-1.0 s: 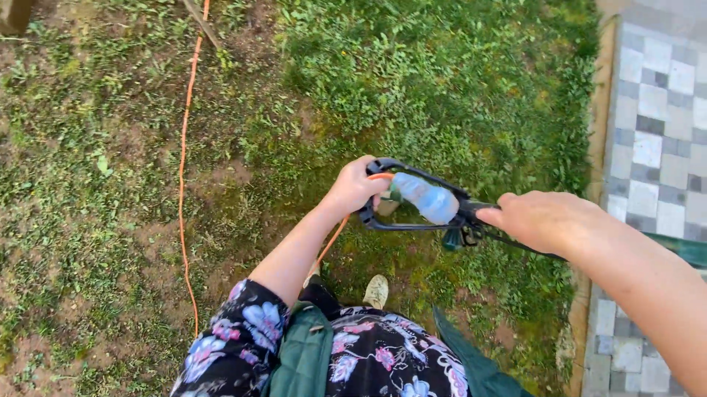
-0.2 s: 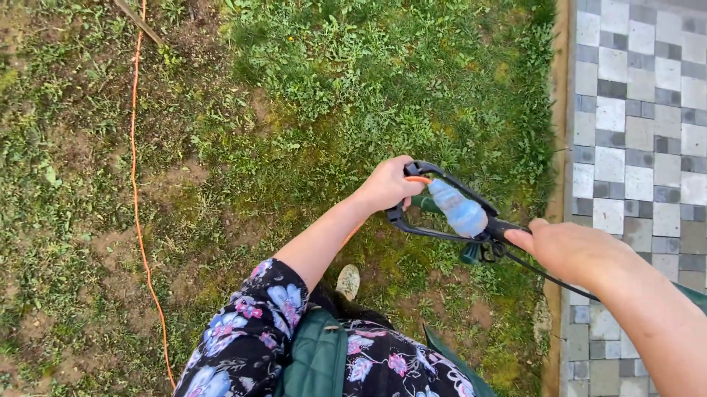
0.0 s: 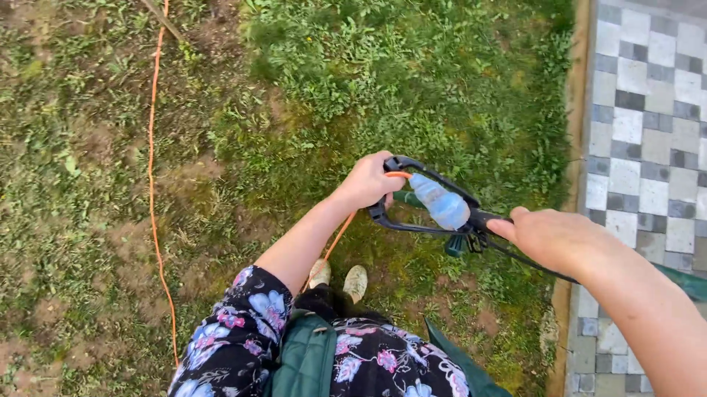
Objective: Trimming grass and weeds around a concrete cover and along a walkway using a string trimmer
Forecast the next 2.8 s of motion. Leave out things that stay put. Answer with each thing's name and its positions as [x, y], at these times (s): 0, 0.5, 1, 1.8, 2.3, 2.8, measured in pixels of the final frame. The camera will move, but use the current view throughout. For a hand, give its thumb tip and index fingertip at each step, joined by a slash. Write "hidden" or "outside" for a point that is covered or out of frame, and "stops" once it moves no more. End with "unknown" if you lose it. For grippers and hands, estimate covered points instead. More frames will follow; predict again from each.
black and green corded string trimmer: [477, 221] [393, 179] [511, 183] [585, 179] [459, 146] [426, 133]
left hand: [401, 183]/[399, 178] [315, 158]/[314, 150] [426, 155]/[429, 145] [501, 145]/[498, 140] [376, 138]/[373, 128] [340, 129]/[339, 120]
right hand: [490, 223]/[521, 236] [404, 173]/[434, 180] [526, 182]/[551, 191] [600, 177]/[626, 193] [471, 136]/[496, 141] [435, 127]/[463, 133]

